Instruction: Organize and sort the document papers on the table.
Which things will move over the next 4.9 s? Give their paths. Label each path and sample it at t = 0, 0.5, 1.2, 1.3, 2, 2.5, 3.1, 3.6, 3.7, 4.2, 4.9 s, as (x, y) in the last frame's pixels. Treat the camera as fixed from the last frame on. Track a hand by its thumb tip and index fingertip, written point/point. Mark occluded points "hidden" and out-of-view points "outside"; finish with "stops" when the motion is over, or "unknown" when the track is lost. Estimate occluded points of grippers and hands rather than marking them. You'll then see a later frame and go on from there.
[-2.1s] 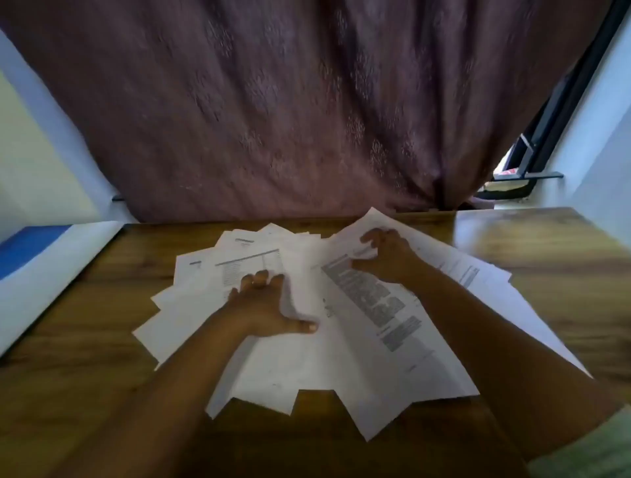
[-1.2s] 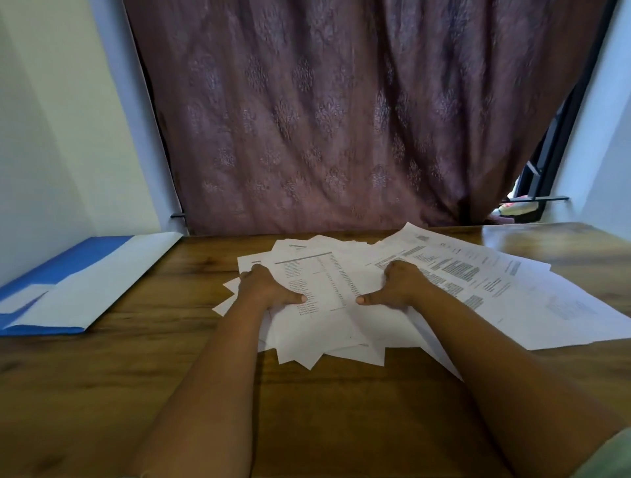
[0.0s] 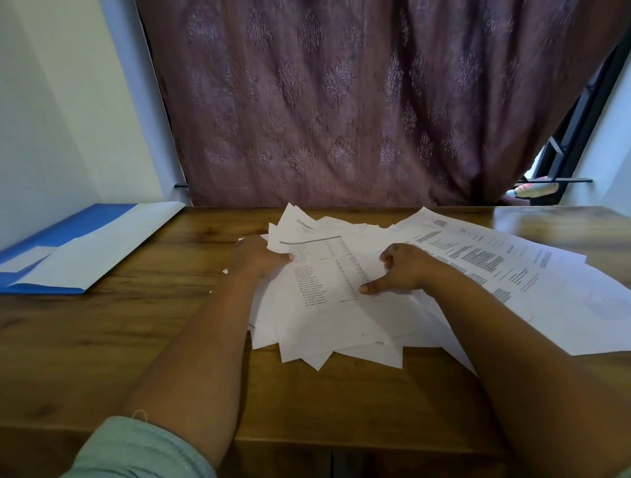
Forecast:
stack of printed papers with a table on the top sheet: (323, 291) (327, 269) (326, 273) (322, 276) (345, 268) (338, 234) (451, 284) (415, 290) (415, 288) (448, 224) (386, 285)
left hand: (295, 252)/(276, 246) (278, 235)/(279, 233) (274, 232)/(272, 231) (268, 233)/(263, 234) (297, 219)/(307, 218) (288, 208)/(293, 205) (422, 272)/(365, 237) (397, 272)/(355, 232) (392, 271)/(351, 229) (346, 239)/(310, 224) (350, 264)/(328, 246)
right hand: (359, 288)/(381, 256) (357, 252)/(385, 220) (359, 252)/(377, 222) (361, 252)/(378, 222) (386, 236)/(398, 235) (374, 241)/(380, 227) (463, 250)/(503, 247) (447, 277)/(470, 242) (450, 282)/(469, 245) (489, 241)/(488, 225) (418, 271)/(451, 240)

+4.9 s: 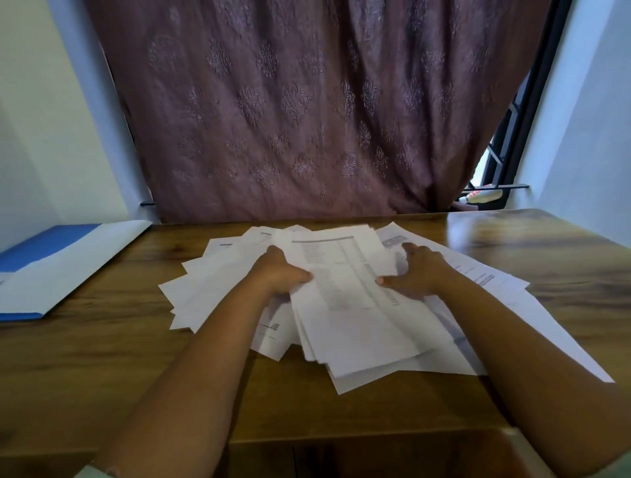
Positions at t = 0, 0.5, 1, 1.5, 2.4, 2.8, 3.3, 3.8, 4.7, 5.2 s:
stack of printed papers with a table on the top sheet: (347, 291) (361, 302) (338, 275) (335, 271) (366, 313) (365, 316) (369, 258) (349, 315) (344, 317) (343, 310)
left hand: (312, 273)/(292, 257) (317, 272)/(282, 253) (292, 236)/(298, 231) (270, 230)/(265, 234) (314, 261)/(276, 254) (311, 283)/(277, 260) (282, 270)/(239, 251) (283, 259)/(268, 258) (311, 287)/(275, 266) (319, 284)/(306, 265)
right hand: (375, 275)/(404, 246) (375, 286)/(380, 262) (366, 265)/(384, 240) (372, 258)/(375, 242) (368, 284)/(396, 255) (369, 290)/(401, 256) (401, 250)/(407, 239) (365, 286)/(393, 258) (359, 289)/(388, 256) (353, 281)/(385, 253)

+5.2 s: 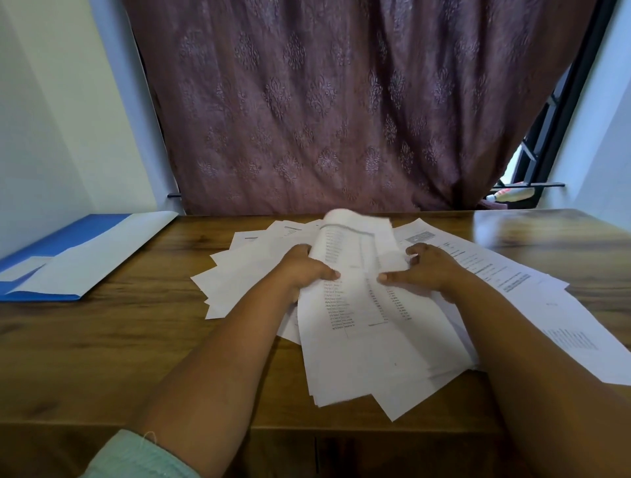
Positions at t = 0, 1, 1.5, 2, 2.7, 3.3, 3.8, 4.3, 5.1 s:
stack of printed papers with a table on the top sheet: (365, 306) (383, 248) (353, 279) (339, 252) (384, 270) (354, 292) (417, 229) (418, 272) (406, 291)
left hand: (342, 278)/(329, 259) (329, 288)/(288, 262) (290, 229)/(292, 231) (296, 216)/(298, 207) (328, 290)/(292, 257) (316, 242)/(307, 252) (325, 243)/(306, 239) (341, 284)/(329, 264) (372, 292)/(338, 265)
right hand: (376, 277)/(409, 249) (423, 251)/(426, 251) (400, 263)/(398, 257) (388, 249)/(392, 243) (419, 265)/(430, 258) (382, 290)/(409, 257) (447, 244)/(451, 239) (442, 260)/(440, 250) (437, 268)/(475, 258)

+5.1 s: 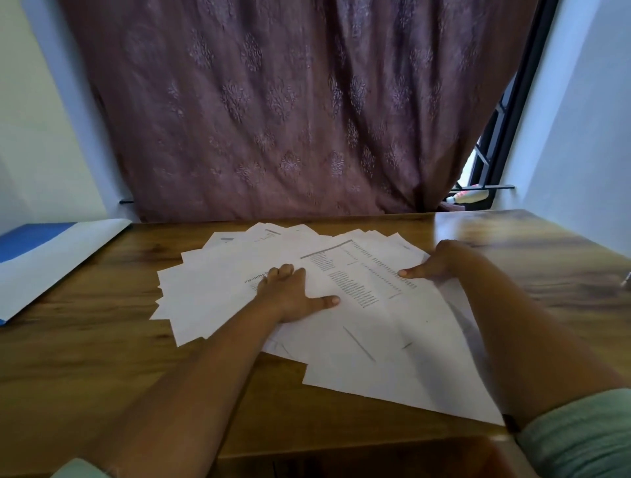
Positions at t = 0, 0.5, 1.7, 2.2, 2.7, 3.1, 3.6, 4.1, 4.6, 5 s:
stack of printed papers with a table on the top sheet: (370, 296) (383, 287) (388, 145) (392, 102) (364, 151) (355, 288) (340, 300) (346, 134) (342, 209) (338, 207)
left hand: (336, 299)/(303, 272) (334, 296)/(296, 260) (258, 173)/(313, 210) (322, 161)/(332, 157) (323, 203)/(334, 206) (294, 233)/(293, 234) (305, 278)/(299, 264) (299, 166)/(276, 142) (287, 210)/(280, 196) (287, 262)/(285, 249)
right hand: (399, 271)/(435, 260) (427, 241)/(427, 219) (475, 125)/(479, 105) (449, 121)/(447, 129) (415, 173)/(412, 179) (387, 279)/(386, 280) (377, 278)/(379, 271) (420, 155)/(435, 142) (404, 220)/(415, 203) (384, 256)/(397, 246)

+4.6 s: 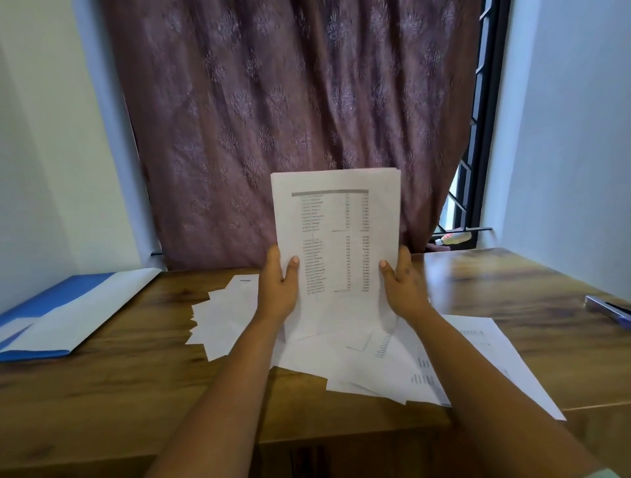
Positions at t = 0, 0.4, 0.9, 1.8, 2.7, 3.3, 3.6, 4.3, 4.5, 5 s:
stack of printed papers with a table on the top sheet: (337, 251) (335, 250) (340, 234) (300, 322) (331, 222) (369, 344) (370, 343) (346, 284) (317, 296) (275, 330)
left hand: (296, 253)/(291, 243) (296, 295)/(294, 285) (297, 335)/(265, 305) (277, 320)/(253, 309) (290, 238)/(274, 230) (337, 325)/(320, 311) (344, 332)/(311, 313) (297, 263)/(310, 268) (245, 277)/(253, 287) (241, 297)/(228, 316)
right hand: (385, 257)/(393, 245) (374, 288)/(385, 280) (364, 278)/(360, 272) (333, 312)/(343, 285) (366, 236)/(385, 223) (405, 340)/(419, 343) (391, 341)/(413, 322) (381, 295)/(380, 287) (348, 313)/(347, 308) (313, 310)/(339, 303)

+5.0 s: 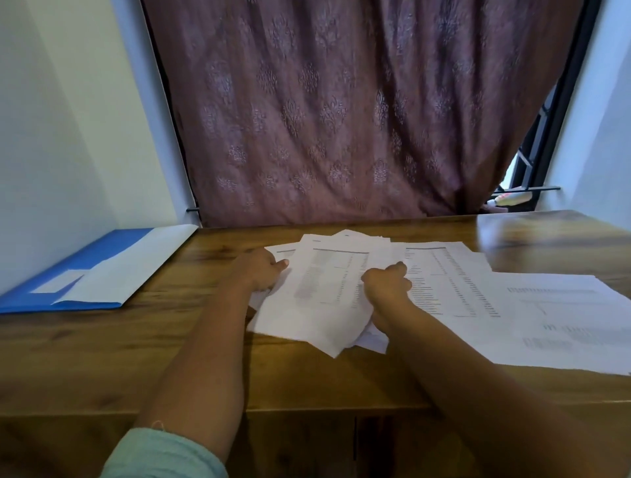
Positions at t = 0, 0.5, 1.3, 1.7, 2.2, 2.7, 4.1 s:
stack of printed papers with a table on the top sheet: (323, 291) (326, 293) (353, 282) (413, 288) (420, 296) (411, 295) (436, 206)
left hand: (287, 256)/(273, 275) (307, 276)/(285, 259) (283, 259)/(255, 261) (385, 280)/(347, 272) (385, 270)/(371, 264) (371, 267)/(350, 250) (362, 238)/(366, 265)
right hand: (365, 272)/(392, 265) (369, 270)/(381, 264) (391, 264)/(384, 253) (443, 267)/(467, 259) (442, 271)/(447, 264) (430, 264)/(434, 252) (465, 244)/(462, 236)

